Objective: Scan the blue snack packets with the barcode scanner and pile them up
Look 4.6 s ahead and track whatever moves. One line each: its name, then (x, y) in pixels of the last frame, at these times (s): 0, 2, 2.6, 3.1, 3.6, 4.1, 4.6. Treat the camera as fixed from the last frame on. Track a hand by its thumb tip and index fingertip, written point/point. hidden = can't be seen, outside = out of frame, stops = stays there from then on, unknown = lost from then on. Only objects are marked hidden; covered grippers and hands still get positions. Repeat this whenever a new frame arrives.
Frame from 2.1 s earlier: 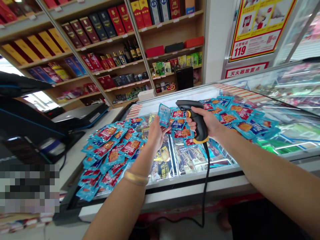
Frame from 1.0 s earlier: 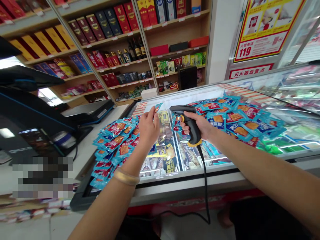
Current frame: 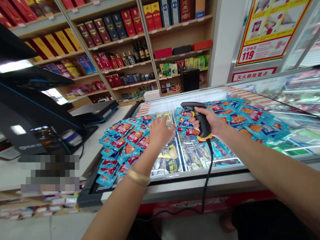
black and yellow barcode scanner: (200, 118) (209, 120) (163, 130) (167, 128) (210, 115) (214, 112) (205, 122)
blue snack packet: hidden (178, 111) (121, 132) hidden hidden hidden hidden
blue snack packet: hidden hidden hidden hidden (187, 119) (185, 122) (176, 118)
left hand: (172, 125)/(167, 117) (174, 111)/(180, 110) (139, 134)/(132, 126) (138, 129)/(129, 119) (192, 141)/(193, 118) (190, 125)/(187, 117) (171, 115)/(179, 119)
right hand: (192, 109)/(192, 113) (200, 111)/(200, 116) (155, 122)/(154, 127) (159, 120)/(159, 125) (203, 105)/(201, 110) (207, 101)/(205, 107) (195, 112)/(195, 118)

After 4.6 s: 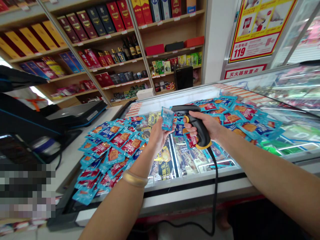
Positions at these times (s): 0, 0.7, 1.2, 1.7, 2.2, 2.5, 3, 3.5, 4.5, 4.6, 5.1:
black and yellow barcode scanner: (197, 123) (188, 124) (149, 139) (167, 126) (202, 113) (201, 114) (198, 122) (197, 123) (151, 136) (153, 135) (193, 117)
blue snack packet: (167, 119) (155, 114) (107, 137) hidden hidden hidden hidden hidden hidden hidden hidden
blue snack packet: (179, 129) (179, 129) (179, 129) (179, 129) (179, 129) (181, 130) (165, 118) (166, 118) (105, 137) (105, 138) hidden
left hand: (161, 116)/(170, 120) (154, 116)/(156, 110) (118, 139)/(117, 130) (134, 131)/(129, 120) (182, 140)/(183, 120) (182, 138)/(182, 120) (160, 118)/(167, 120) (161, 117)/(168, 121) (122, 137)/(117, 128) (123, 135)/(116, 126) (173, 137)/(173, 116)
right hand: (186, 113)/(186, 119) (179, 114)/(179, 120) (140, 129)/(139, 136) (159, 117)/(158, 123) (196, 103)/(193, 109) (195, 102)/(192, 108) (188, 111)/(187, 117) (186, 113)/(186, 119) (143, 127)/(143, 133) (145, 126)/(145, 133) (185, 107)/(184, 112)

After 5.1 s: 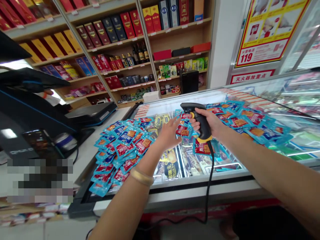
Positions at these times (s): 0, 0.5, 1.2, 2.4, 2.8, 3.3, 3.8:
black and yellow barcode scanner: (201, 119) (206, 120) (201, 130) (158, 140) (190, 130) (233, 141) (230, 142)
blue snack packet: (183, 131) (178, 125) (171, 123) (114, 135) hidden hidden hidden
blue snack packet: (202, 147) (202, 147) (202, 147) (202, 147) (204, 147) (206, 148) (187, 137)
left hand: (180, 138)/(180, 118) (177, 130)/(179, 128) (173, 127)/(174, 125) (129, 136)/(124, 128) (152, 136)/(145, 120) (208, 155)/(202, 137) (179, 131)/(181, 144)
right hand: (193, 110)/(191, 115) (198, 110)/(196, 115) (189, 120)/(190, 128) (150, 131)/(150, 138) (182, 119)/(181, 125) (224, 130)/(222, 134) (220, 131)/(221, 137)

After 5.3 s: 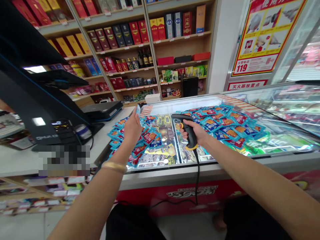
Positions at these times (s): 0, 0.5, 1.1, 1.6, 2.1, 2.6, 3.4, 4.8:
black and yellow barcode scanner: (189, 129) (168, 130) (204, 114) (205, 113) (205, 114) (205, 115) (204, 115) (197, 119)
blue snack packet: (138, 111) (127, 127) hidden hidden hidden hidden hidden hidden
blue snack packet: hidden hidden (185, 115) (190, 114) (189, 122) (183, 126) (180, 120) (166, 109)
left hand: (137, 114)/(137, 109) (138, 128)/(137, 120) (184, 118)/(177, 110) (193, 113)/(192, 113) (195, 124)/(192, 118) (187, 133)/(183, 123) (184, 124)/(177, 117) (174, 111)/(168, 111)
right hand: (181, 121)/(181, 126) (162, 122)/(161, 126) (198, 107)/(197, 110) (201, 105)/(200, 109) (201, 107)/(199, 110) (200, 107)/(199, 110) (199, 107)/(198, 111) (191, 111)/(190, 116)

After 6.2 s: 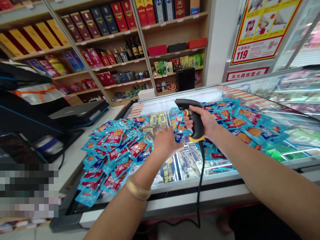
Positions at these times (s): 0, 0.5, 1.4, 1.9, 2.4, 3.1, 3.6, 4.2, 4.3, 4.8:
black and yellow barcode scanner: (195, 117) (195, 117) (189, 131) (183, 128) (151, 140) (175, 122) (202, 116) (203, 116) (203, 116) (198, 124)
blue snack packet: (178, 138) (161, 123) (155, 119) (142, 111) (109, 139) hidden hidden hidden hidden hidden
blue snack packet: hidden hidden hidden hidden hidden hidden (184, 128) (183, 129) (177, 124) (165, 121)
left hand: (184, 145)/(176, 132) (160, 120)/(162, 120) (150, 118)/(153, 118) (144, 114)/(146, 106) (129, 138)/(123, 128) (144, 128)/(135, 114) (192, 133)/(184, 122) (179, 133)/(183, 126) (176, 128)/(181, 124) (163, 122)/(165, 117)
right hand: (187, 107)/(186, 112) (187, 106)/(186, 112) (174, 123)/(178, 130) (173, 119)/(173, 125) (142, 130)/(142, 138) (166, 112)/(166, 118) (194, 105)/(194, 111) (193, 105)/(194, 111) (194, 105)/(194, 111) (187, 114)/(188, 120)

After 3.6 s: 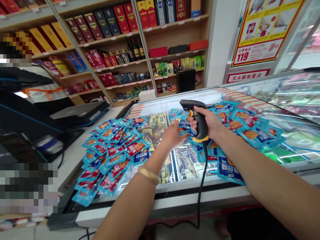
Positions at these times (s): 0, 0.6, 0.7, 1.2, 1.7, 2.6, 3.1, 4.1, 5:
black and yellow barcode scanner: (199, 118) (200, 118) (200, 118) (195, 126) (195, 131) (172, 131) (164, 132) (228, 111) (213, 130)
blue snack packet: (182, 130) (181, 130) (175, 125) (163, 123) (158, 120) (113, 119) (102, 134) hidden hidden
blue snack packet: hidden hidden hidden hidden hidden hidden hidden (201, 120) (169, 120)
left hand: (190, 134)/(182, 123) (177, 135)/(181, 127) (174, 129)/(179, 126) (161, 123)/(164, 119) (155, 121)/(156, 118) (118, 121)/(115, 113) (117, 127)/(112, 119) (204, 126)/(209, 119) (166, 117)/(167, 117)
right hand: (191, 108)/(191, 113) (191, 107)/(191, 113) (191, 107)/(191, 113) (184, 116)/(185, 122) (180, 122)/(184, 129) (162, 121)/(161, 128) (154, 122)/(154, 129) (219, 98)/(217, 106) (200, 122)/(200, 128)

